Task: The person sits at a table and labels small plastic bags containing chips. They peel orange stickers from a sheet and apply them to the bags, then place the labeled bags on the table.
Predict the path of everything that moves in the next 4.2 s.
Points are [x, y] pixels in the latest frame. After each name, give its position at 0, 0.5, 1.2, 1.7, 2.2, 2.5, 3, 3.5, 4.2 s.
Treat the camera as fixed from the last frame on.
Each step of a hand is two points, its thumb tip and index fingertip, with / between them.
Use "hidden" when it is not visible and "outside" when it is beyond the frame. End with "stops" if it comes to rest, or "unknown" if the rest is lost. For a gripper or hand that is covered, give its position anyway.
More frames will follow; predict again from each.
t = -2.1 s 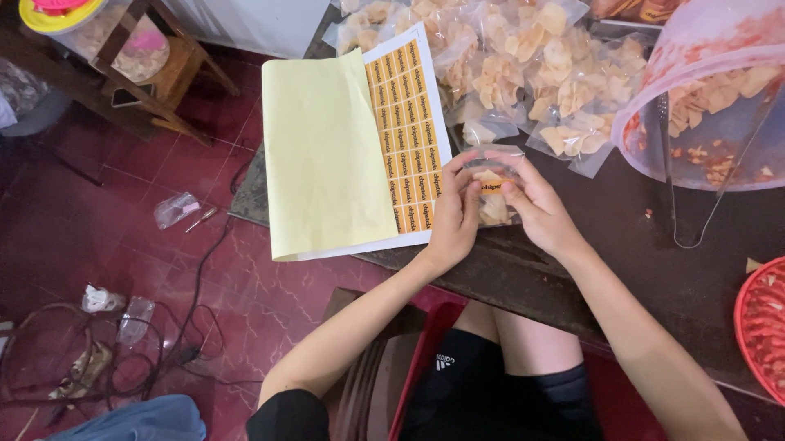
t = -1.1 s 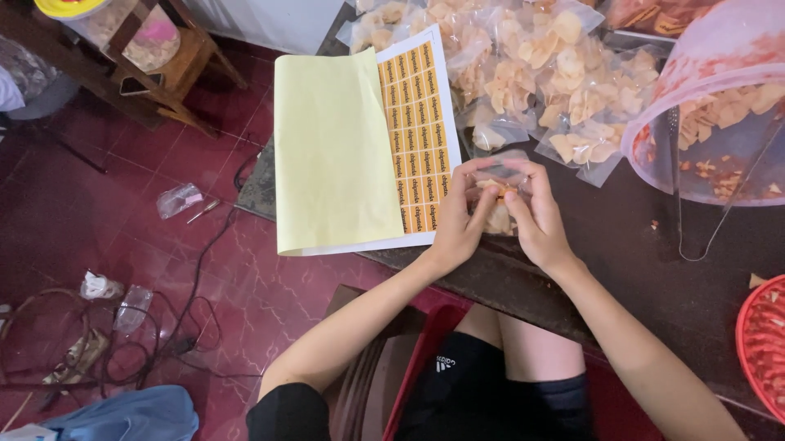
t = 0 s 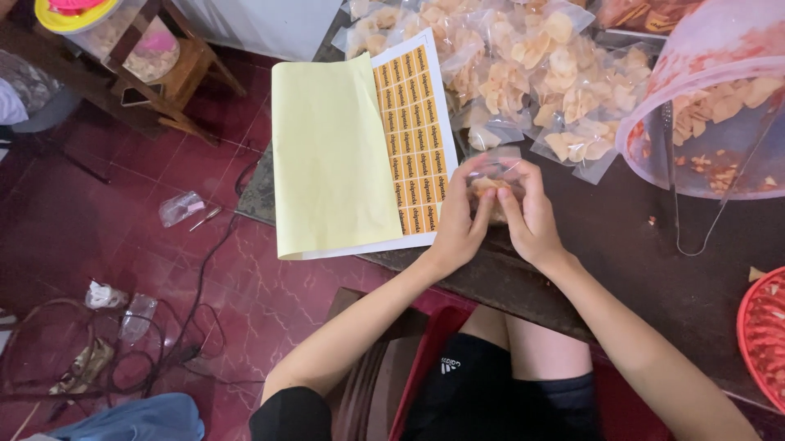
left hand: [494, 189]/[488, 153] [493, 187]/[489, 153] [493, 190]/[485, 149] [491, 188]/[488, 159] [508, 193]/[518, 181] [498, 189]/[502, 171] [492, 187]/[484, 162] [501, 190]/[504, 171] [503, 191]/[509, 176]
right hand: [501, 187]/[502, 167] [505, 185]/[518, 145] [494, 189]/[496, 164] [509, 177]/[501, 159] [523, 167]/[514, 150] [512, 174]/[509, 151] [517, 196]/[516, 157] [510, 187]/[512, 154] [503, 186]/[505, 156]

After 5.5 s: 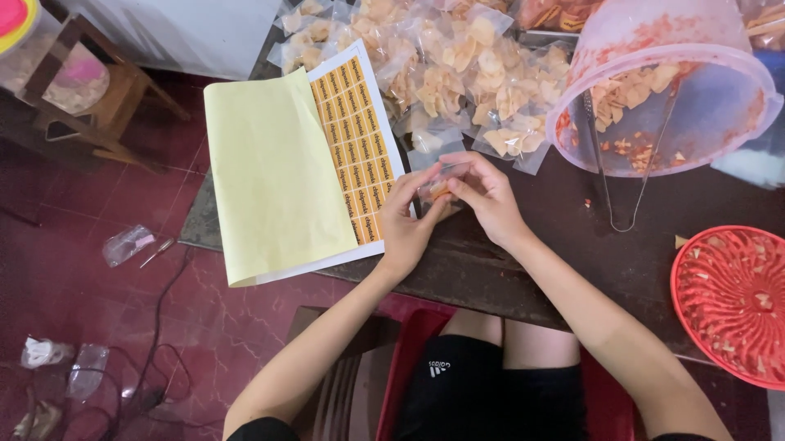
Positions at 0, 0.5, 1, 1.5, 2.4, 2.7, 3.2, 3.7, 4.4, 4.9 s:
small clear bag of chips: [442, 190] [448, 198] [448, 198] [454, 198] [456, 196] [454, 202] [459, 202] stops
left hand: [452, 195]/[436, 161] [448, 196]/[435, 161] [453, 198]/[438, 161] [448, 195]/[437, 161] [448, 197]/[431, 158] [448, 195]/[430, 156] [459, 205]/[432, 154] [459, 206]/[434, 150] [449, 197]/[426, 150] [435, 192]/[426, 153]
right hand: [445, 180]/[442, 160] [458, 165]/[448, 152] [445, 183]/[442, 169] [457, 167]/[443, 156] [453, 202]/[438, 163] [453, 206]/[436, 172] [458, 191]/[446, 172] [457, 199]/[442, 171] [458, 194]/[441, 170] [455, 190]/[437, 168]

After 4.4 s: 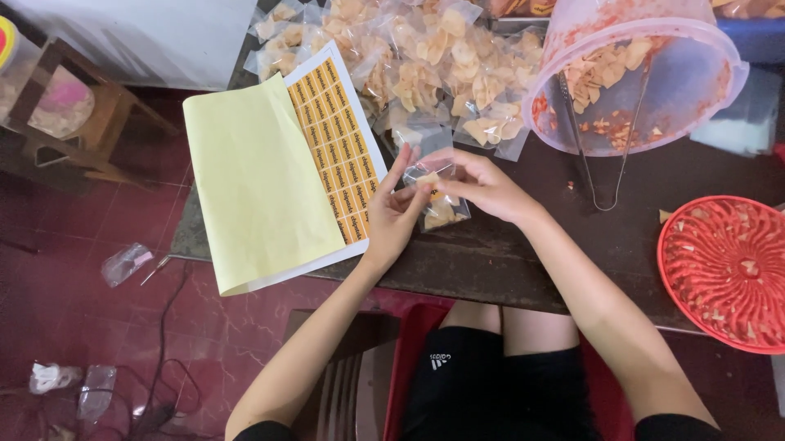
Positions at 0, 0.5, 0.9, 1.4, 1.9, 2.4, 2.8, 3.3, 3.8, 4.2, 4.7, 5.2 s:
small clear bag of chips: [439, 195] [440, 198] [437, 194] [438, 196] [435, 190] [429, 174] [412, 172] stops
small clear bag of chips: [492, 129] [492, 129] [492, 129] [492, 129] [492, 129] [492, 129] [492, 129] [492, 129] [488, 130] [471, 146] [423, 187] [421, 189]
left hand: [432, 189]/[405, 144] [418, 185]/[405, 146] [414, 185]/[397, 147] [413, 187]/[399, 151] [416, 185]/[397, 149] [431, 183]/[407, 143] [431, 191]/[407, 142] [465, 213]/[479, 174] [467, 192]/[494, 155] [470, 186]/[471, 137] [422, 183]/[384, 150] [416, 203]/[432, 199]
right hand: [439, 185]/[421, 162] [436, 181]/[417, 161] [434, 188]/[413, 169] [435, 168]/[415, 160] [428, 181]/[416, 158] [431, 174]/[429, 154] [455, 159]/[458, 114] [484, 158]/[483, 107] [485, 165]/[478, 121] [482, 158]/[472, 121] [437, 191]/[428, 151] [454, 150]/[420, 155]

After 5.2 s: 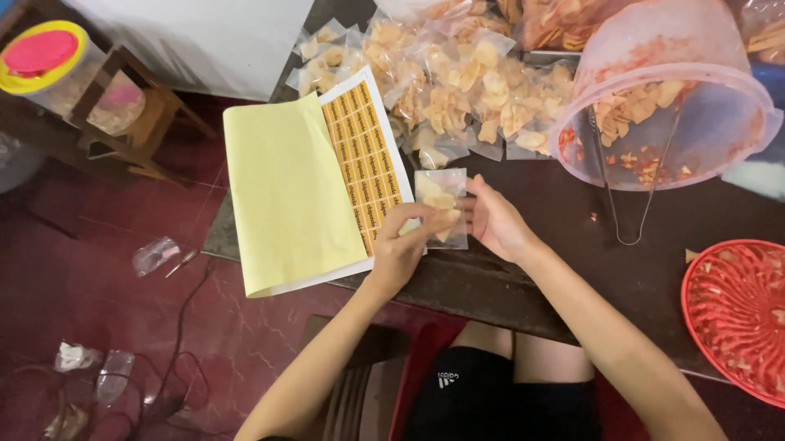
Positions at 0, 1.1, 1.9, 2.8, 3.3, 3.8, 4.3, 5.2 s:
small clear bag of chips: [440, 208] [470, 198] stops
orange label sticker: hidden hidden hidden [400, 227] [400, 227] [400, 227] [389, 211] [431, 188]
left hand: [435, 221]/[450, 219] [383, 196]/[417, 233] [501, 282]/[471, 211] [412, 231]/[386, 195] [408, 225]/[394, 200] [390, 216]/[393, 200] [364, 213]/[384, 191] [383, 222]/[409, 202]
right hand: [475, 174]/[442, 176] [462, 191]/[464, 151] [482, 184]/[436, 166] [410, 221]/[418, 216] [406, 221]/[417, 217] [405, 221]/[415, 222] [404, 215]/[398, 194] [427, 201]/[432, 195]

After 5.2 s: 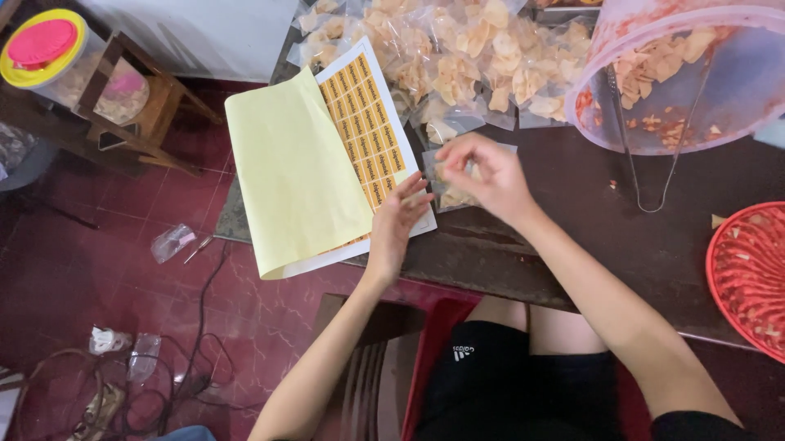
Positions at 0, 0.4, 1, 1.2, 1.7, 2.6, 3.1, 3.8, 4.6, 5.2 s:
small clear bag of chips: [493, 165] [493, 165] [485, 176] [478, 175] [458, 193] [435, 166] [435, 171] [426, 178] [423, 178] [418, 184]
orange label sticker: [443, 159] [473, 141] [525, 110] [507, 114] [463, 167] [433, 177] [433, 178] [426, 185] [422, 186] [418, 190]
left hand: [394, 196]/[421, 175] [460, 217]/[461, 190] [497, 185]/[472, 167] [496, 189]/[467, 158] [467, 214]/[441, 178] [424, 192]/[414, 158] [430, 193]/[422, 163] [420, 186]/[418, 181] [413, 185]/[409, 186] [417, 189]/[408, 191]
right hand: [439, 172]/[445, 166] [478, 143]/[488, 135] [537, 101]/[533, 102] [521, 113]/[521, 108] [462, 175]/[459, 158] [439, 175]/[436, 165] [438, 172]/[433, 157] [435, 185]/[428, 160] [432, 188]/[435, 138] [428, 185]/[424, 163]

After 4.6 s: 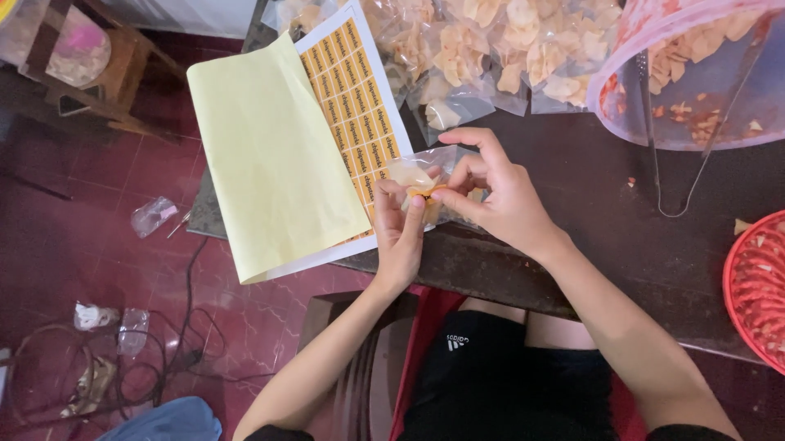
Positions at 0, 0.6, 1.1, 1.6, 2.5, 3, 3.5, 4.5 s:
small clear bag of chips: [426, 184] [419, 188] [410, 192] [416, 193] [426, 184] [439, 169] stops
orange label sticker: [424, 192] [419, 195] [414, 206] [419, 204] [428, 188] [432, 171] [432, 171] hidden
left hand: [414, 193]/[409, 192] [418, 193]/[407, 194] [430, 195]/[401, 192] [432, 194]/[412, 187] [397, 198]/[402, 172] [419, 206]/[388, 155] [274, 278]/[282, 218] [468, 316]/[483, 258]
right hand: [436, 196]/[442, 138] [431, 192]/[428, 167] [438, 199]/[415, 170] [436, 192]/[424, 167] [446, 178]/[436, 150] [471, 145]/[486, 89] [405, 322]/[356, 281] [733, 182]/[600, 90]

